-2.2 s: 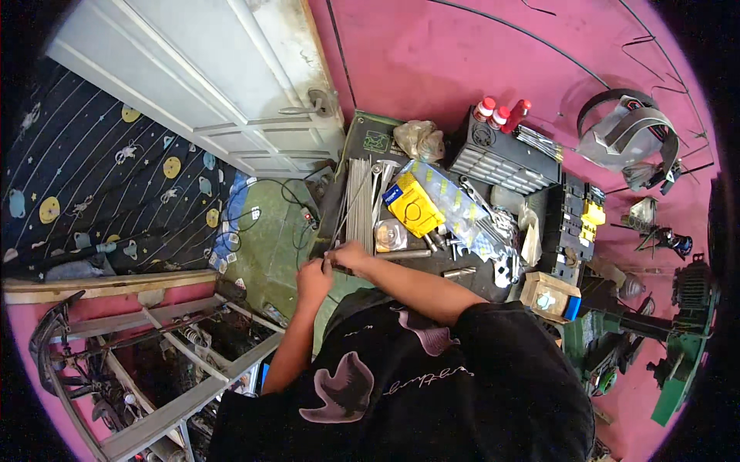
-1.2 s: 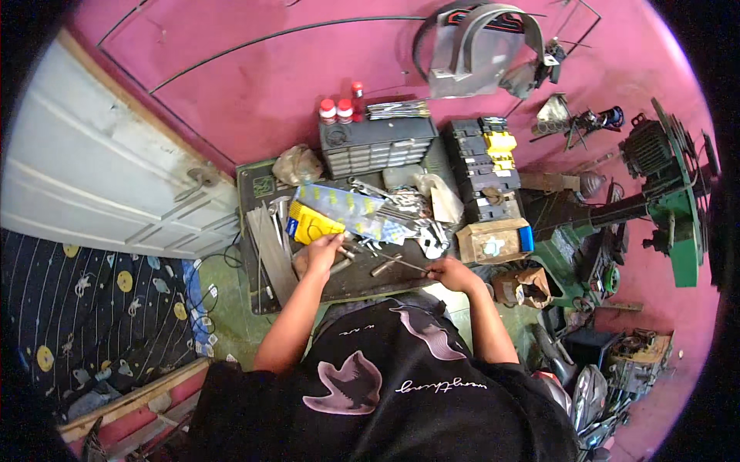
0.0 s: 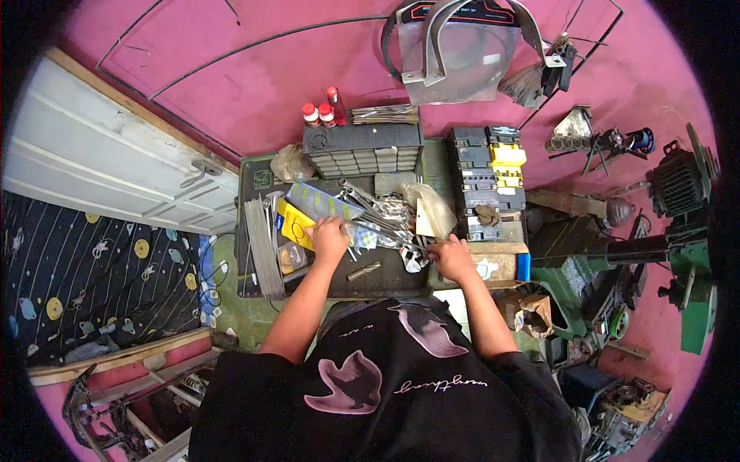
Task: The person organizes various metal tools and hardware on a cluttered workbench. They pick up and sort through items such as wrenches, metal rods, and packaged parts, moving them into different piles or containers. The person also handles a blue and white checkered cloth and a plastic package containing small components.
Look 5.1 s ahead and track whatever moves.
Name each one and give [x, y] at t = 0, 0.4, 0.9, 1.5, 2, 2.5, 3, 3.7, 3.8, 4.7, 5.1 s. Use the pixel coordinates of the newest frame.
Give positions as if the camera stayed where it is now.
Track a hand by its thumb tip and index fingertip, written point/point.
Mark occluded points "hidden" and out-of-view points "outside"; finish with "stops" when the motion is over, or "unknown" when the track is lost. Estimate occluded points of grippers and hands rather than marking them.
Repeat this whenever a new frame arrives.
blue-grey plastic tool pouch with yellow print: [330, 214] [345, 221] [348, 226] [347, 240] [353, 241] [356, 242] [362, 248] [374, 256] [374, 253] [383, 266] [370, 281]
long thin metal rod: [399, 239] [380, 222] hidden hidden hidden hidden hidden hidden hidden hidden hidden
left hand: [343, 229]/[341, 226] [356, 237]/[354, 234] [362, 245]/[359, 243] [343, 240]/[344, 227] [346, 227]/[347, 223] [347, 233]/[347, 230] [361, 242]/[361, 236] [375, 251]/[377, 239] [381, 263]/[384, 242] [380, 261]/[383, 257] [369, 270]/[371, 265]
right hand: [433, 256]/[430, 250] [399, 239]/[399, 229] [378, 228]/[384, 215] [366, 256]/[353, 229] [379, 259]/[370, 227] [385, 253]/[381, 234] [394, 253]/[390, 237] [405, 255]/[401, 245] [407, 253]/[407, 248] [418, 269]/[415, 257] [404, 270]/[399, 262]

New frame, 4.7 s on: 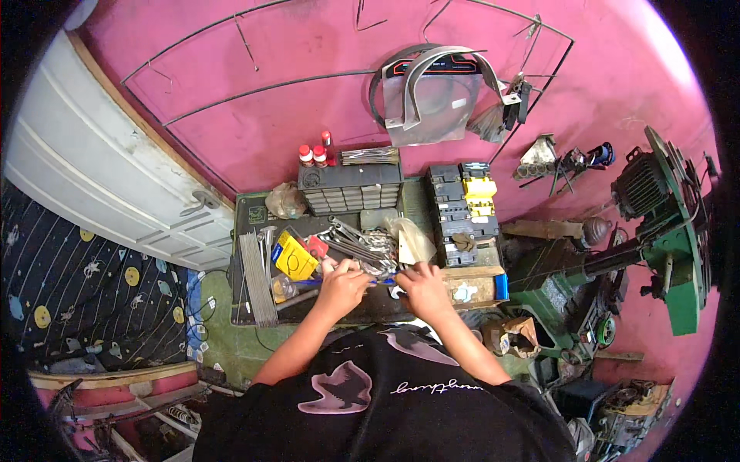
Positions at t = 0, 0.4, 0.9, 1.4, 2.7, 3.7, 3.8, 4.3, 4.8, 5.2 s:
blue-grey plastic tool pouch with yellow print: [372, 283] [361, 299] [358, 296] [350, 301] [358, 299] [358, 299] [358, 299] [358, 299] [358, 299] [363, 302]
long thin metal rod: hidden hidden hidden hidden hidden [255, 293] [262, 297] [333, 293] [427, 288] [424, 291]
left hand: [368, 284]/[371, 280] [359, 293]/[360, 289] [344, 295]/[344, 289] [317, 294]/[314, 289] [255, 302]/[254, 300] [261, 301]/[262, 300] [270, 300]/[268, 297] [303, 279]/[305, 280] [385, 288]/[383, 285] [376, 290]/[374, 280]
right hand: [403, 290]/[399, 280] [390, 294]/[385, 287] [387, 303]/[384, 291] [395, 304]/[396, 295] [267, 303]/[256, 297] [261, 312]/[269, 305] [268, 312]/[275, 304] [354, 307]/[352, 298] [463, 300]/[458, 292] [463, 293]/[459, 289]

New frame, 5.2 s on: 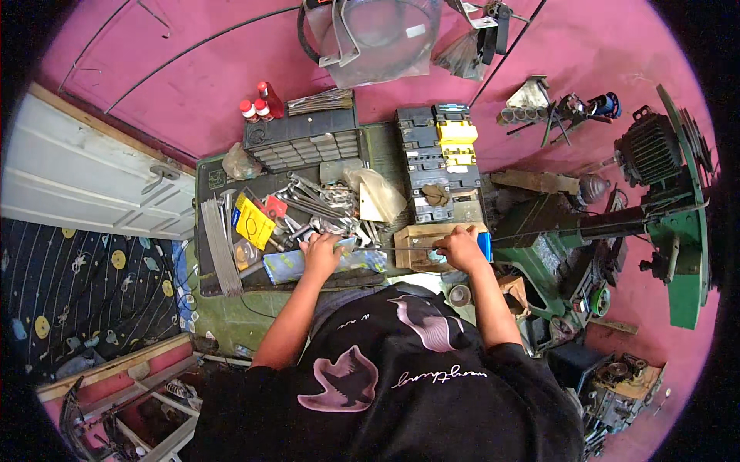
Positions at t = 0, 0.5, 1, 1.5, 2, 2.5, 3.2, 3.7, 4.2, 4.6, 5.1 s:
long thin metal rod: [395, 249] [374, 250] [355, 245] hidden hidden hidden hidden hidden hidden hidden hidden
bundle of grey welding rods: [220, 246] [220, 246] [220, 246] [220, 246] [220, 246] [220, 246] [220, 246] [225, 236] [235, 242] stops
left hand: [342, 250]/[339, 239] [346, 249]/[345, 246] [348, 251]/[347, 248] [346, 250]/[346, 248] [338, 246]/[336, 242] [256, 266]/[253, 262] [253, 274]/[231, 273] [253, 271]/[242, 262] [243, 277]/[234, 278] [245, 275]/[235, 274] [237, 268]/[238, 274]
right hand: [440, 253]/[435, 247] [402, 252]/[399, 246] [366, 257]/[361, 245] [365, 256]/[367, 249] [371, 253]/[369, 246] [332, 240]/[328, 223] [262, 269]/[256, 259] [245, 263]/[235, 256] stops

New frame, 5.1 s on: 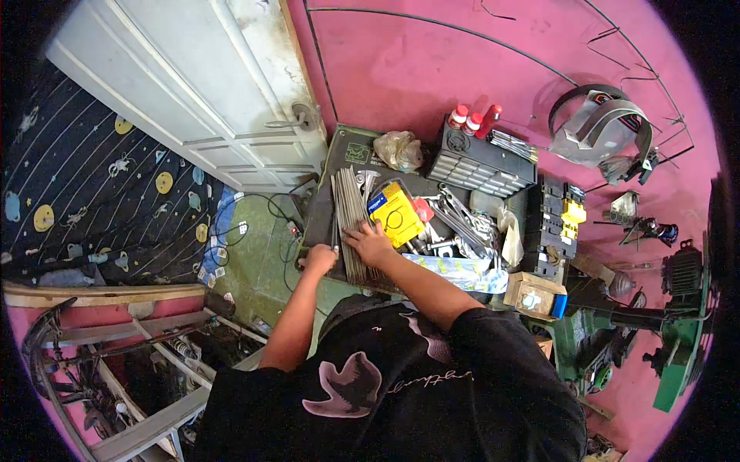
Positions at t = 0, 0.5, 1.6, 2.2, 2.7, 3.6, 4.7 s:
long thin metal rod: [335, 219] [326, 226] [421, 250] [502, 280] [489, 270] [495, 273] [471, 261]
left hand: [335, 251]/[331, 256] [352, 253]/[356, 256] [424, 255]/[423, 253] [471, 270]/[472, 268] [471, 265]/[471, 264] [470, 265]/[475, 264] [481, 259]/[485, 256]
right hand: [355, 249]/[346, 239] [338, 239]/[338, 249] [483, 267]/[483, 262] [534, 296]/[534, 294] [515, 278]/[515, 273] [533, 282]/[533, 278] [474, 263]/[479, 255]

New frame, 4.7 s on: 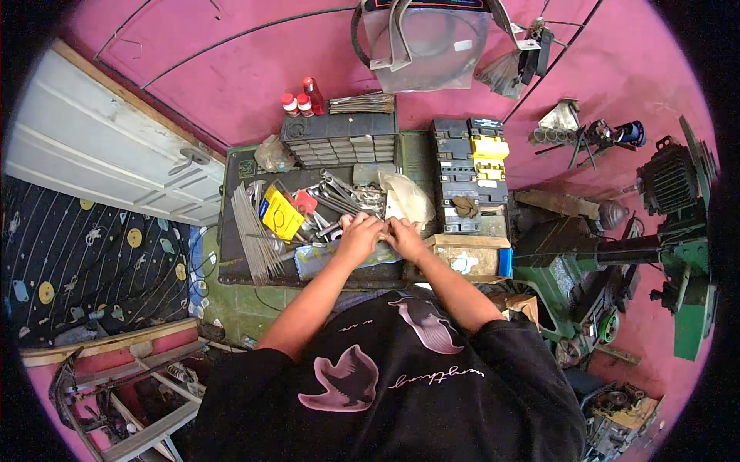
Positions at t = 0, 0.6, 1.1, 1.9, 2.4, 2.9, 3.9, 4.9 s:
long thin metal rod: hidden hidden hidden hidden [302, 244] [351, 251] [419, 256] [417, 249]
left hand: [377, 233]/[381, 229] [360, 240]/[358, 236] [328, 244]/[327, 241] [274, 245]/[280, 235] [280, 243]/[284, 242] [315, 262]/[318, 257] [380, 246]/[384, 247] [373, 249]/[380, 249]
right hand: [382, 238]/[387, 229] [385, 250]/[390, 243] [394, 260]/[391, 252] [402, 261]/[399, 256] [338, 253]/[335, 239] [397, 262]/[395, 255] [451, 261]/[449, 254] [459, 252]/[457, 246]

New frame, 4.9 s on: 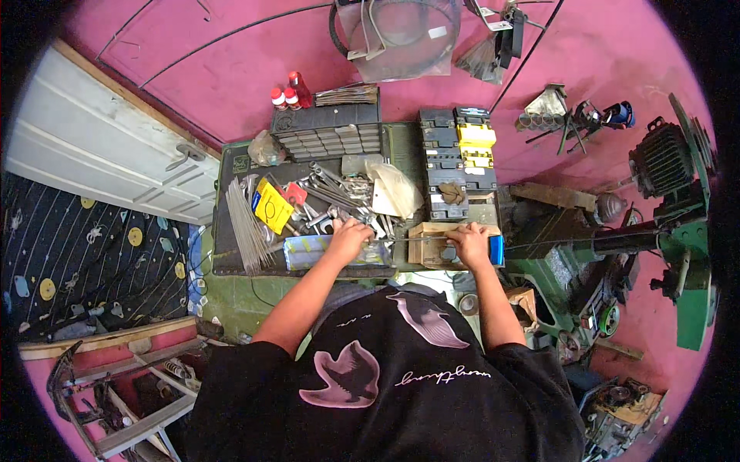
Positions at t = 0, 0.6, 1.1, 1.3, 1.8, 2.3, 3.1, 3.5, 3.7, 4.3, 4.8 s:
blue-grey plastic tool pouch with yellow print: [339, 252] [340, 252] [340, 252] [341, 252] [350, 252] [347, 249] [354, 249] [410, 243] [438, 252] [465, 252] [460, 251]
long thin metal rod: [407, 239] [374, 233] [376, 238] hidden hidden hidden hidden hidden hidden hidden hidden
left hand: [363, 239]/[369, 239] [367, 240]/[370, 240] [369, 240]/[373, 240] [369, 241]/[373, 238] [327, 247]/[329, 241] [329, 253]/[330, 238] [338, 254]/[338, 242] [391, 250]/[398, 239] [420, 257]/[427, 247] [446, 264]/[448, 246] [446, 247]/[448, 235]
right hand: [449, 241]/[447, 235] [384, 239]/[376, 227] [376, 247]/[378, 237] [377, 250]/[380, 239] [385, 256]/[381, 243] [383, 247]/[382, 244] [390, 249]/[396, 241] [438, 255]/[439, 253] [458, 257]/[466, 251] [477, 256]/[482, 261] [477, 255]/[482, 264]

